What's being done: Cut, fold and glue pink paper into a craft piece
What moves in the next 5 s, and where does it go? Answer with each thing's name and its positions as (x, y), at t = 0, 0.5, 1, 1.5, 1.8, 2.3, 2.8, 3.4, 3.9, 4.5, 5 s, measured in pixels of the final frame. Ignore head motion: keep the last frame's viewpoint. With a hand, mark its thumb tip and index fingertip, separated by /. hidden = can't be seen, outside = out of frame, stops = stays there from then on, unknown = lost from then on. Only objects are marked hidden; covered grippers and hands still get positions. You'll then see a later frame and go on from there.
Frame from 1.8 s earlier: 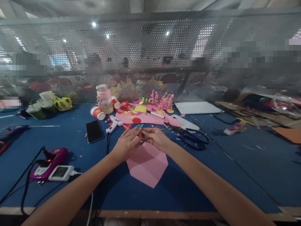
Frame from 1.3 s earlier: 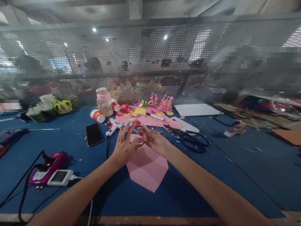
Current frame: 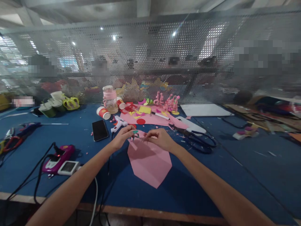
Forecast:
narrow pink paper strip: (140, 134) (140, 133) (141, 134) (143, 134) (141, 135) (143, 133) (139, 135) (141, 134) (139, 133) (138, 125) (145, 135)
left hand: (137, 131)/(136, 134) (137, 133)/(135, 134) (146, 145)/(149, 139) (145, 145)/(146, 143) (147, 147)/(146, 144) (147, 144)/(145, 140) (141, 138)/(142, 138) (145, 141)/(145, 142) (138, 134)/(138, 137) (136, 128)/(137, 122) (146, 154)/(149, 127)
right hand: (143, 139)/(144, 141) (143, 135)/(143, 136) (146, 134)/(145, 135) (147, 130)/(145, 131) (147, 129)/(145, 130) (149, 128)/(147, 129) (145, 133)/(143, 132) (144, 135)/(144, 132) (144, 134)/(143, 136) (140, 139)/(142, 138) (144, 136)/(142, 138)

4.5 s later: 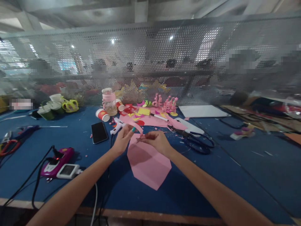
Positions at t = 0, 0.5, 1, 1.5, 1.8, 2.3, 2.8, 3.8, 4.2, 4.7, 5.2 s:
narrow pink paper strip: (137, 127) (144, 137) (139, 143) (138, 145) (141, 148) (140, 135) (139, 128) (141, 139) (136, 138) (137, 140) hidden
left hand: (135, 130)/(136, 124) (145, 156)/(148, 129) (139, 139)/(147, 135) (137, 139)/(146, 140) (140, 142)/(146, 143) (145, 152)/(145, 139) (143, 142)/(141, 134) (141, 139)/(142, 136) (140, 138)/(139, 135) (137, 141)/(143, 134) (135, 142)/(138, 141)
right hand: (139, 140)/(142, 140) (144, 138)/(142, 140) (140, 143)/(139, 140) (151, 125)/(144, 134) (143, 134)/(142, 136) (149, 129)/(148, 133) (148, 130)/(147, 133) (152, 126)/(140, 135) (154, 129)/(138, 140) (137, 147)/(131, 142) (131, 154)/(128, 141)

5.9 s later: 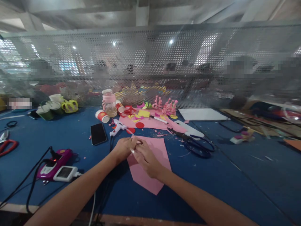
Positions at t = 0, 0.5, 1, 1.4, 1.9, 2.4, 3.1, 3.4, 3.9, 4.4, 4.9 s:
left hand: (136, 144)/(137, 143) (139, 149)/(140, 145) (143, 151)/(151, 142) (140, 149)/(144, 146) (138, 152)/(144, 150) (134, 152)/(143, 146) (143, 157)/(149, 153) (141, 158)/(144, 156) (151, 159)/(147, 155) (147, 157)/(145, 158) (143, 148)/(144, 146)
right hand: (134, 152)/(126, 146) (137, 154)/(133, 149) (147, 154)/(142, 151) (142, 156)/(140, 152) (141, 155)/(140, 156) (140, 155)/(137, 152) (145, 155)/(144, 160) (145, 153)/(146, 160) (147, 152)/(150, 160) (145, 152)/(145, 159) (146, 142)/(137, 148)

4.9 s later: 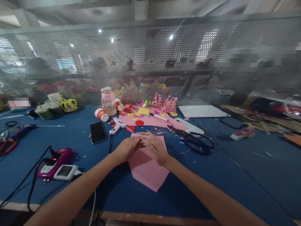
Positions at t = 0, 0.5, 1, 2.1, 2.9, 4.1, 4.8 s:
left hand: (143, 146)/(144, 143) (135, 140)/(137, 139) (133, 141)/(136, 141) (136, 140)/(136, 139) (138, 141)/(137, 140) (136, 139)/(136, 140) (142, 147)/(143, 135)
right hand: (145, 140)/(137, 146) (150, 128)/(134, 143) (141, 136)/(135, 142) (148, 128)/(133, 139) (144, 130)/(134, 137) (148, 129)/(134, 141) (142, 151)/(136, 143)

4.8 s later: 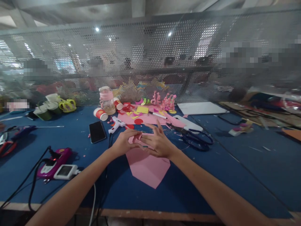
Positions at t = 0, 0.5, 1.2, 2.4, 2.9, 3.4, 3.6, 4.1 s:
left hand: (141, 145)/(142, 133) (140, 143)/(141, 131) (140, 139)/(139, 133) (139, 140)/(139, 126) (135, 139)/(140, 133) (133, 135)/(134, 136) (131, 134)/(133, 135) (131, 134)/(134, 135)
right hand: (141, 149)/(135, 142) (145, 139)/(133, 138) (153, 126)/(137, 135) (150, 130)/(134, 136) (138, 145)/(127, 140) (147, 135)/(131, 132) (147, 129)/(131, 136) (149, 126)/(128, 136)

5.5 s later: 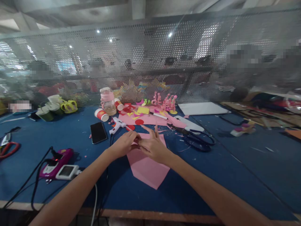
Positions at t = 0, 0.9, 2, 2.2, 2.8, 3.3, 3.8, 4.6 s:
left hand: (139, 144)/(140, 140) (135, 139)/(136, 141) (135, 136)/(136, 138) (134, 135)/(136, 136) (135, 135)/(136, 135) (135, 135)/(135, 136) (131, 135)/(135, 138) (136, 135)/(137, 126)
right hand: (141, 146)/(134, 148) (136, 149)/(130, 142) (146, 135)/(140, 136) (147, 131)/(136, 134) (148, 131)/(135, 133) (149, 133)/(136, 134) (149, 128)/(130, 135) (151, 126)/(135, 134)

